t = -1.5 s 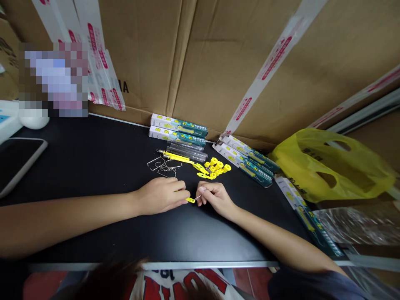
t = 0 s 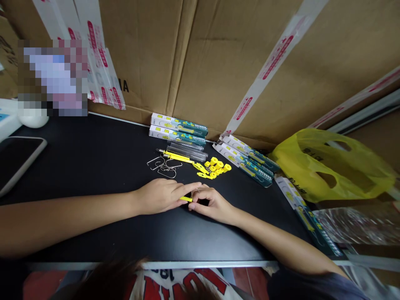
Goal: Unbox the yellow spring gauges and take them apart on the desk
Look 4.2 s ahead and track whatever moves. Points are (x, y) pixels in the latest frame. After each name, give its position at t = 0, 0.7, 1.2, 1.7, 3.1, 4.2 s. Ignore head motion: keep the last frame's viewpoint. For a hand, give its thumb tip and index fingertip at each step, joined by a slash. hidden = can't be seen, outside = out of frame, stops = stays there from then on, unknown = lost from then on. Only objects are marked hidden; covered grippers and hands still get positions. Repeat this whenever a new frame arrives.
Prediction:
yellow plastic gauge rod: (186, 198) (188, 199) (185, 195) (187, 196) (187, 202) (188, 212)
metal wire hook: (195, 194) (197, 193) (192, 190) (195, 188) hidden (196, 206)
left hand: (185, 200)/(199, 186) (183, 198)/(196, 188) (181, 194)/(191, 185) (185, 196)/(189, 190) (183, 202)/(180, 203) (187, 214)/(181, 214)
right hand: (188, 207)/(193, 211) (187, 206)/(193, 211) (183, 198)/(185, 207) (186, 199)/(186, 211) (183, 208)/(197, 213) (184, 222)/(201, 225)

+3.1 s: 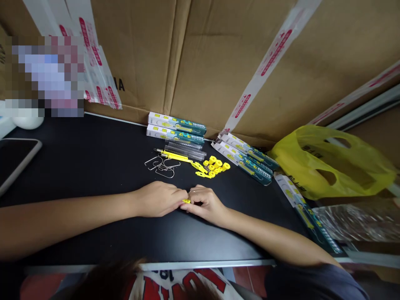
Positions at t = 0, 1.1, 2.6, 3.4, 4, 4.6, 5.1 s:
yellow plastic gauge rod: (186, 202) (186, 212) (187, 208) (187, 206) (188, 205) (189, 201) (189, 205)
metal wire hook: hidden (194, 206) (195, 202) (193, 201) (193, 203) (196, 198) (193, 201)
left hand: (181, 202)/(178, 203) (185, 215)/(179, 214) (185, 210)/(184, 207) (186, 207)/(186, 204) (186, 206)/(187, 204) (187, 202)/(183, 201) (186, 207)/(184, 206)
right hand: (181, 208)/(195, 213) (181, 223)/(200, 225) (183, 214)/(198, 221) (184, 211)/(194, 219) (185, 210)/(195, 218) (185, 206)/(190, 213) (185, 212)/(195, 222)

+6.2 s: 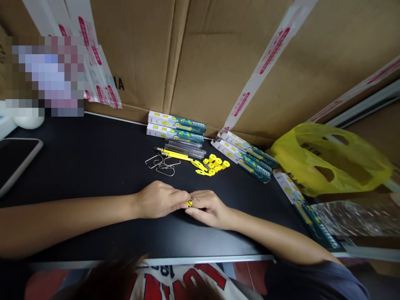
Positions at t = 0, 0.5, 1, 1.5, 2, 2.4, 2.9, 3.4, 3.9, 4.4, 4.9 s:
yellow plastic gauge rod: (189, 203) (180, 183) (184, 194) (180, 191) (180, 188) (186, 177) (187, 180) (188, 180) (187, 175) stops
metal wire hook: (193, 199) (197, 196) (181, 172) (171, 170) hidden hidden hidden hidden hidden hidden hidden
yellow ring cap: hidden hidden hidden hidden hidden (184, 177) (187, 180) (192, 180) (207, 172) (217, 168) (220, 175)
left hand: (187, 205)/(184, 203) (180, 184)/(180, 184) (185, 197)/(183, 196) (184, 195)/(183, 191) (183, 195)/(188, 182) (178, 179)/(180, 176) (183, 182)/(185, 178) (184, 183)/(187, 180) (181, 177)/(181, 177) stops
right hand: (186, 211)/(196, 220) (190, 200)/(202, 210) (178, 180)/(190, 188) (189, 171)/(187, 187) (187, 185)/(192, 196) (202, 171)/(199, 184) (189, 185)/(192, 175) (190, 186)/(195, 178) (205, 176)/(206, 168) (215, 171)/(220, 166) (220, 177)/(223, 176)

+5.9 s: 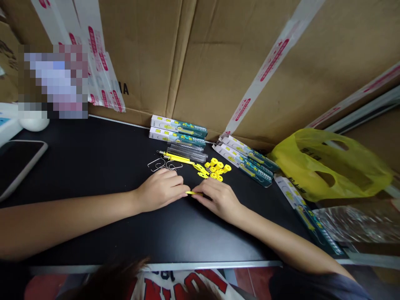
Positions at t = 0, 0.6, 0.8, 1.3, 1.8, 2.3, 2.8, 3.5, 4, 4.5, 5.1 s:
yellow plastic gauge rod: (191, 193) (180, 157) stops
white and teal gauge box: (179, 127) (179, 127) (179, 127) (179, 127) (178, 126) (178, 125) (206, 179) (214, 181) (223, 179) (223, 167) (220, 171)
left hand: (185, 192)/(189, 189) (181, 202)/(192, 201) (181, 201)/(192, 201) (182, 201)/(192, 201) (182, 205)/(190, 203) (183, 202)/(190, 199) (177, 172)/(179, 175) (179, 179)/(181, 171) (176, 180)/(177, 172) (177, 173)/(174, 168) (178, 179)/(177, 172)
right hand: (195, 196)/(194, 194) (192, 160)/(193, 161) (193, 160)/(193, 160) (195, 154)/(195, 157) (190, 135)/(190, 126) (189, 132)/(190, 125) (220, 189)/(219, 180) (227, 188)/(223, 178) (250, 181)/(257, 172) (261, 172)/(240, 169) (238, 169)/(226, 172)

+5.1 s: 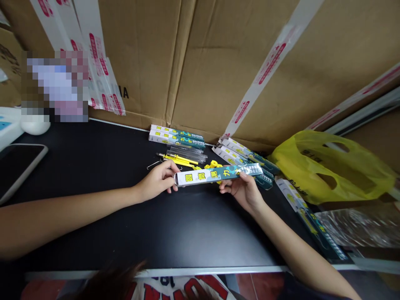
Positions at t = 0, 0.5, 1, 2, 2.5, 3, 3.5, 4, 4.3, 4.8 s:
white and teal gauge box: (219, 174) (221, 174) (222, 173) (224, 174) (225, 176) (246, 170) (259, 169) (288, 154) (259, 155) (246, 155)
yellow spring gauge with clear tube: hidden hidden hidden hidden hidden (194, 177) (205, 184) (199, 181) stops
left hand: (177, 182)/(176, 175) (176, 184)/(179, 176) (175, 183)/(184, 178) (187, 197)/(187, 181) (181, 182)/(179, 185) (176, 177)/(173, 181) (185, 188)/(184, 175) (186, 187)/(186, 180) stops
right hand: (238, 171)/(225, 175) (241, 168)/(229, 176) (242, 169)/(231, 175) (245, 170)/(234, 176) (245, 176)/(231, 170) (269, 168)/(256, 165) (280, 165)/(264, 164) (309, 161)/(289, 160) (274, 159)/(261, 161) (253, 162)/(251, 169)

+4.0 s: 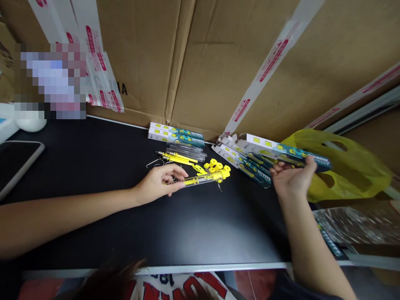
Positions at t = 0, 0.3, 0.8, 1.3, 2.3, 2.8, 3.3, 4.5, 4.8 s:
white and teal gauge box: (288, 152) (258, 153) (245, 154) (242, 152) (246, 155) stops
yellow spring gauge with clear tube: (199, 179) (199, 179) (199, 181) (199, 182) (199, 183) (196, 188) (199, 189) (189, 194) (188, 198)
left hand: (186, 186)/(186, 178) (185, 186)/(185, 179) (185, 187)/(185, 179) (185, 188)/(185, 180) (185, 188)/(185, 181) (186, 191)/(186, 187) (186, 189)/(185, 185) (187, 214)/(187, 203) (184, 200)/(181, 197)
right hand: (309, 159)/(289, 159) (274, 158)/(261, 159) (253, 160)/(251, 167) (251, 162)/(251, 158) (242, 170)/(233, 165) (228, 182)/(227, 198) (233, 187)/(226, 192) (214, 193)/(213, 202) (208, 203)/(207, 201)

